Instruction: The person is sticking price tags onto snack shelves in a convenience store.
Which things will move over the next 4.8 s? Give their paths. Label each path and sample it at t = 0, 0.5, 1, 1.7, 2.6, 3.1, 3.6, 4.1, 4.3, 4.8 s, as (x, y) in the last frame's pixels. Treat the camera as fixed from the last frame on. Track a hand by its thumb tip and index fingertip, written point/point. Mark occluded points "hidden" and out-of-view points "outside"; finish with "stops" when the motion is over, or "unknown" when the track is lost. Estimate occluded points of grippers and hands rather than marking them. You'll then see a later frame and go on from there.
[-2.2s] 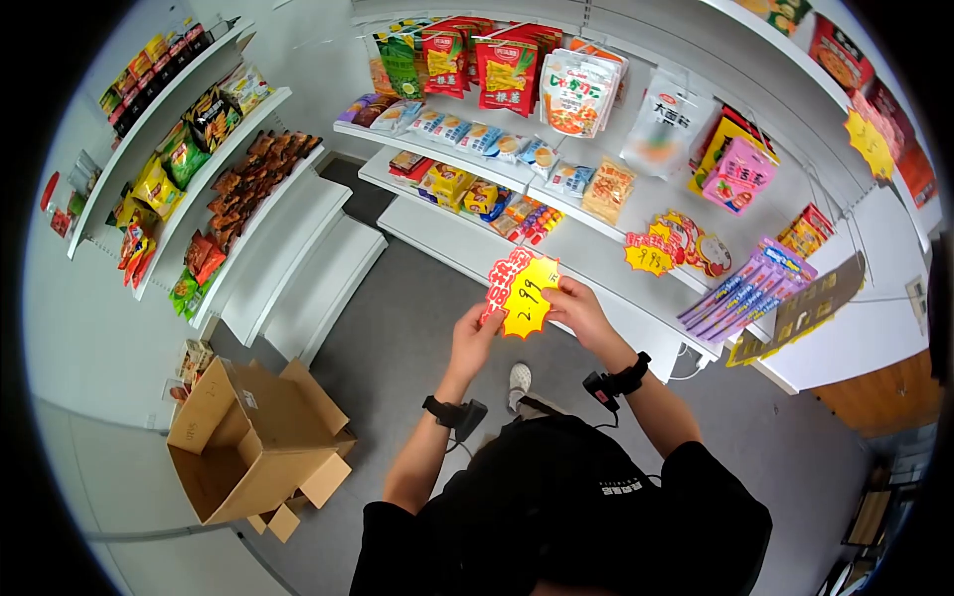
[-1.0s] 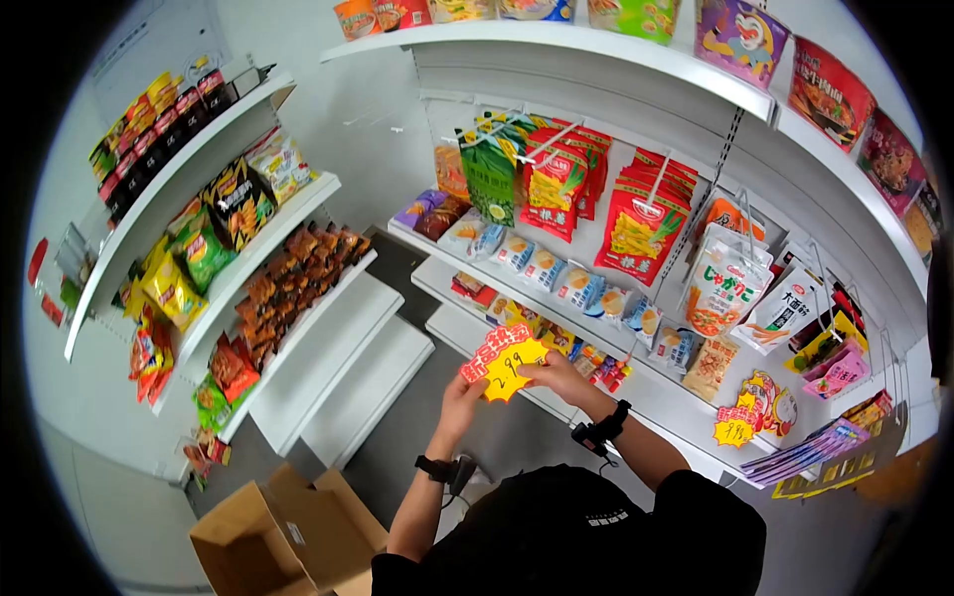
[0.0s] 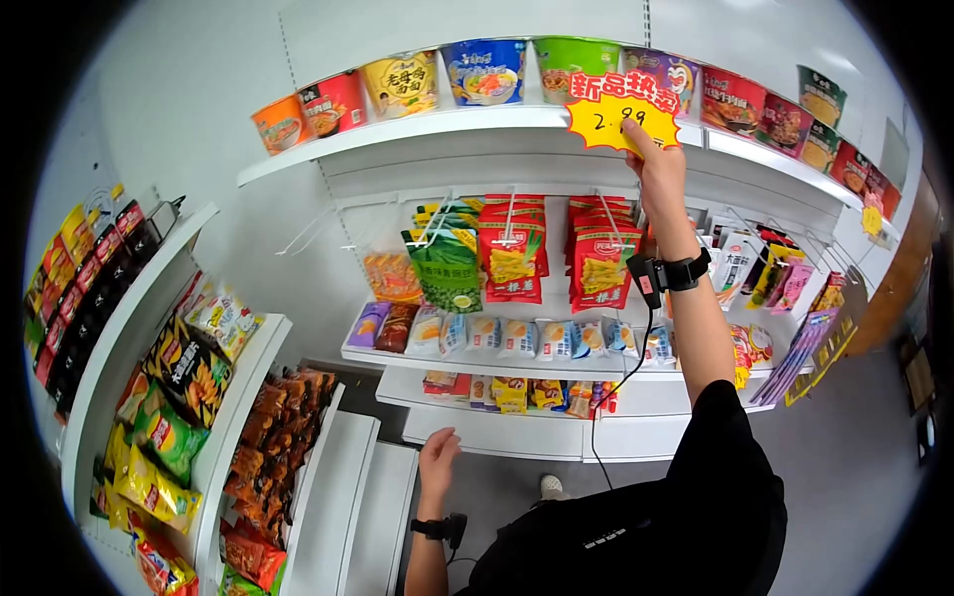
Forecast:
yellow starburst 2.99 price tag: (622, 115) (662, 125) stops
left hand: (454, 439)/(454, 430) (463, 440)/(462, 431) (471, 441)/(469, 432) (494, 451)/(495, 446) (644, 429)/(643, 431) (703, 394)/(699, 397) (732, 372)/(727, 359) (737, 363)/(728, 357) (736, 364)/(727, 361) (737, 368)/(734, 372)
right hand: (628, 125)/(630, 124) (664, 134)/(671, 135) (666, 137)/(686, 142) (700, 194)/(691, 211) (822, 398)/(811, 405) (778, 401)/(773, 405) (769, 382)/(763, 385) (756, 370)/(747, 379) (758, 364)/(749, 377) (763, 351)/(756, 361)

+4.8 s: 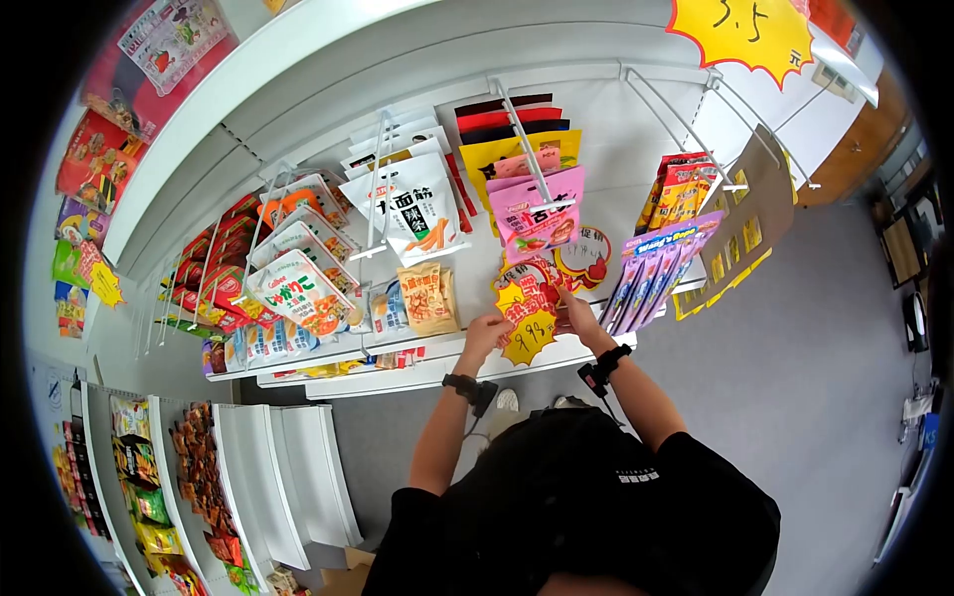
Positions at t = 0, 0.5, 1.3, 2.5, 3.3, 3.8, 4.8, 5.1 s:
yellow starburst 9.98 price tag: (526, 332) (516, 329) (530, 362) (441, 484) (402, 494) (393, 490) (388, 487) (393, 482)
yellow starburst 9.98 price tag: (513, 298) (513, 298) (524, 337) (447, 429) (412, 474) (416, 461) (455, 347) (464, 335)
left hand: (511, 323)/(509, 327) (502, 328)/(498, 329) (513, 360)/(504, 357) (427, 483)/(424, 479) (395, 499)/(391, 496) (388, 502)/(385, 500) (380, 497)/(378, 495) (384, 492)/(382, 490)
right hand: (560, 291)/(553, 305) (564, 285)/(561, 289) (540, 329)/(535, 329) (454, 430)/(445, 427) (414, 481)/(406, 473) (421, 473)/(412, 465) (465, 350)/(472, 344) (473, 336)/(483, 330)

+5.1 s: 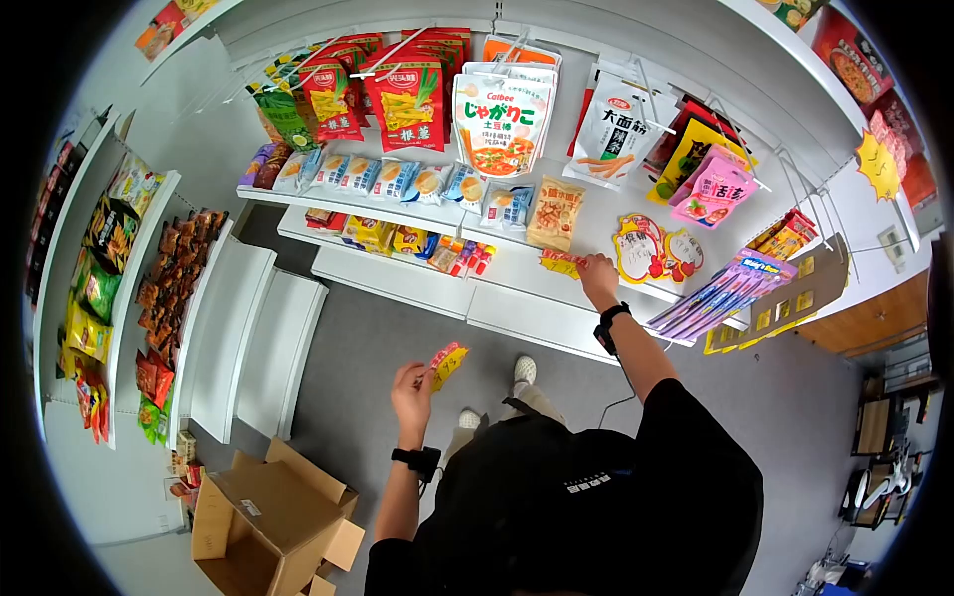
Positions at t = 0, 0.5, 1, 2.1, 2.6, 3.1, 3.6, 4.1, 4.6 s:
yellow starburst 9.98 price tag: (446, 365) (442, 362) (441, 359) (433, 361) (428, 236) (422, 231) (426, 229) stops
left hand: (430, 372)/(426, 369) (427, 366)/(425, 364) (425, 363)/(421, 361) (394, 365)/(392, 357) (336, 349)/(334, 346) (334, 314)/(333, 313) (334, 305)/(333, 303) (320, 359)/(321, 357) (348, 386)/(351, 387)
right hand: (579, 266)/(587, 266) (578, 263)/(587, 265) (579, 261)/(599, 259) (436, 359)/(435, 352) (427, 237)/(433, 231) (429, 227)/(436, 221) (433, 226)/(440, 214) (442, 233)/(461, 223) (530, 329)/(543, 333)

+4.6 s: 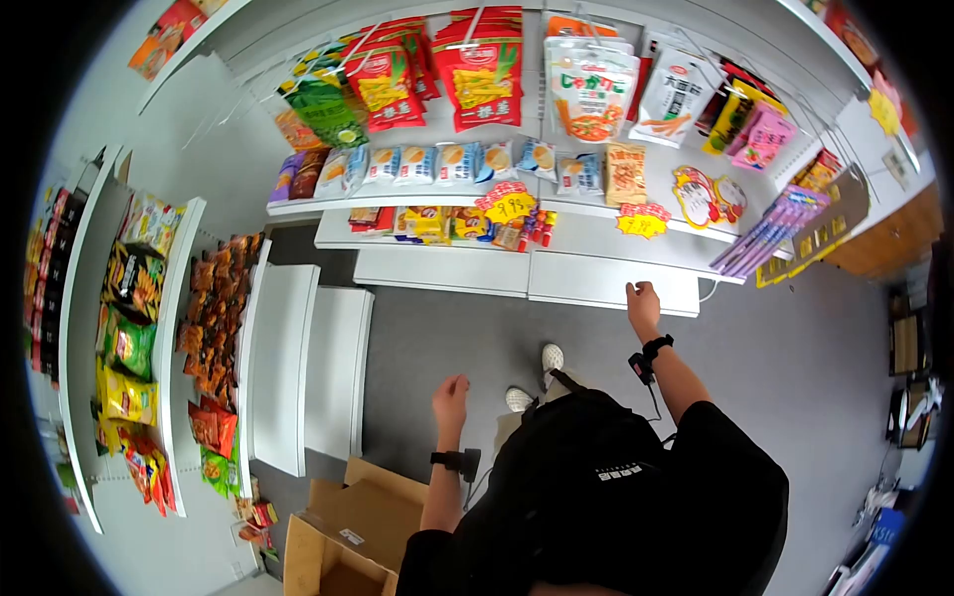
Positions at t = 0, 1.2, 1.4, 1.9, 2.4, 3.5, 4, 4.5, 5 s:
yellow starburst 5.98 price tag: hidden hidden hidden hidden hidden (737, 193) (733, 185) (723, 209) (725, 219)
round white 13.5 promo tag: (695, 197) (695, 197) (695, 197) (695, 197) (696, 201) (715, 211) (720, 213) (714, 220) (718, 232)
left hand: (462, 379)/(463, 380) (635, 322)/(632, 324) (639, 315)/(636, 318) (636, 285)/(632, 288) (668, 237)/(664, 238) (714, 197)/(716, 187) (723, 203)/(723, 198) (715, 210)/(715, 206) (718, 222)/(717, 218)
right hand: (629, 285)/(638, 286) (734, 301)/(728, 304) (735, 277)/(728, 279) (724, 220)/(723, 214) (718, 212)/(719, 214) (736, 211)/(738, 209) (735, 194)/(731, 197) (729, 192)/(725, 198) (729, 206)/(724, 203)

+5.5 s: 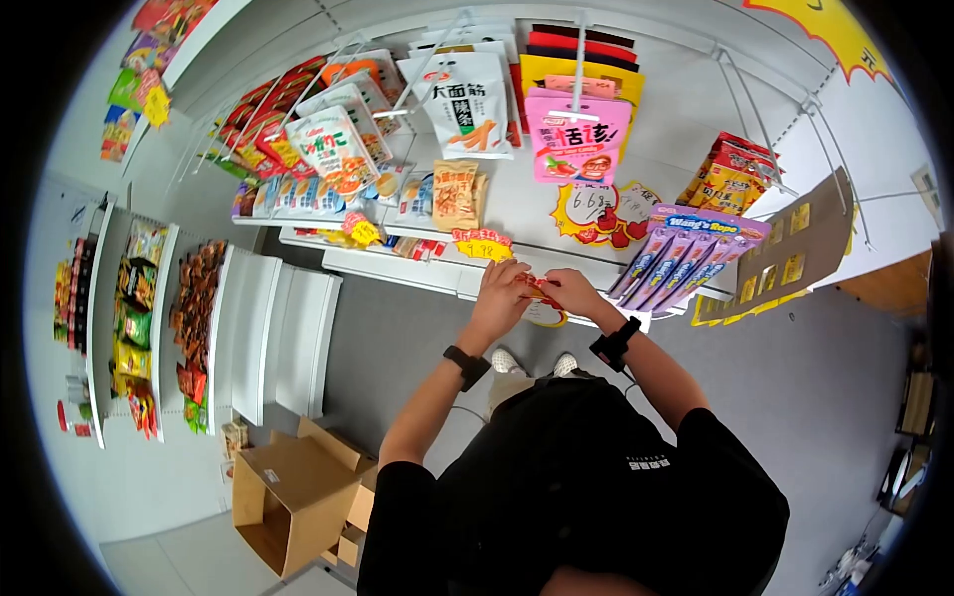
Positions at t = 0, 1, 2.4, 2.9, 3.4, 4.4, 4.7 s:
yellow starburst 5.98 price tag: (538, 288) (417, 344) (331, 355) (376, 298) (411, 262) stops
round white 13.5 promo tag: (543, 308) (398, 420) (343, 416) (331, 386) (346, 372) (354, 391) (361, 412)
left hand: (529, 298)/(527, 293) (374, 410)/(374, 407) (323, 381)/(326, 380) (322, 361)/(327, 364) (341, 367)/(349, 367) (348, 384)/(353, 385) (348, 400)/(353, 401)
right hand: (543, 285)/(547, 288) (428, 351)/(427, 344) (327, 356)/(332, 356) (367, 296)/(374, 291) (406, 264)/(409, 259) (399, 268)/(400, 253) (388, 295)/(391, 282)

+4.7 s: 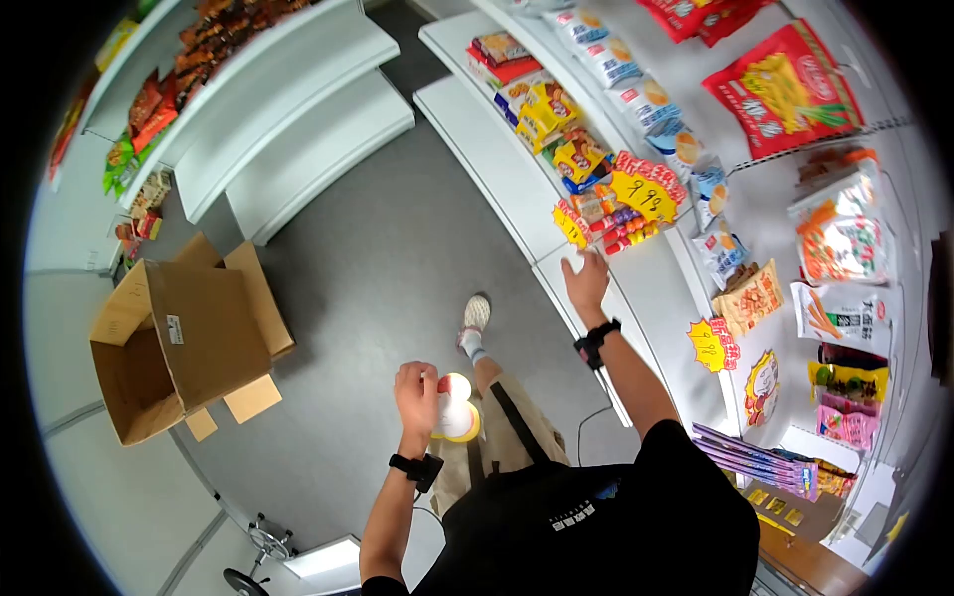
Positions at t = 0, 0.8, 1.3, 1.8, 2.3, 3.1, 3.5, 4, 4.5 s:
round white 13.5 promo tag: (455, 410) (482, 490) (452, 484) (419, 330) (332, 111) (268, 12) hidden hidden hidden
left hand: (432, 370)/(432, 371) (447, 458)/(441, 447) (406, 450)/(403, 433) (347, 265)/(358, 273) (267, 133)/(276, 125) outside outside outside outside
right hand: (565, 262)/(580, 253) (555, 437)/(536, 418) (467, 468)/(457, 453) (421, 332)/(411, 322) (375, 93)/(366, 92) outside/(299, 4) unknown

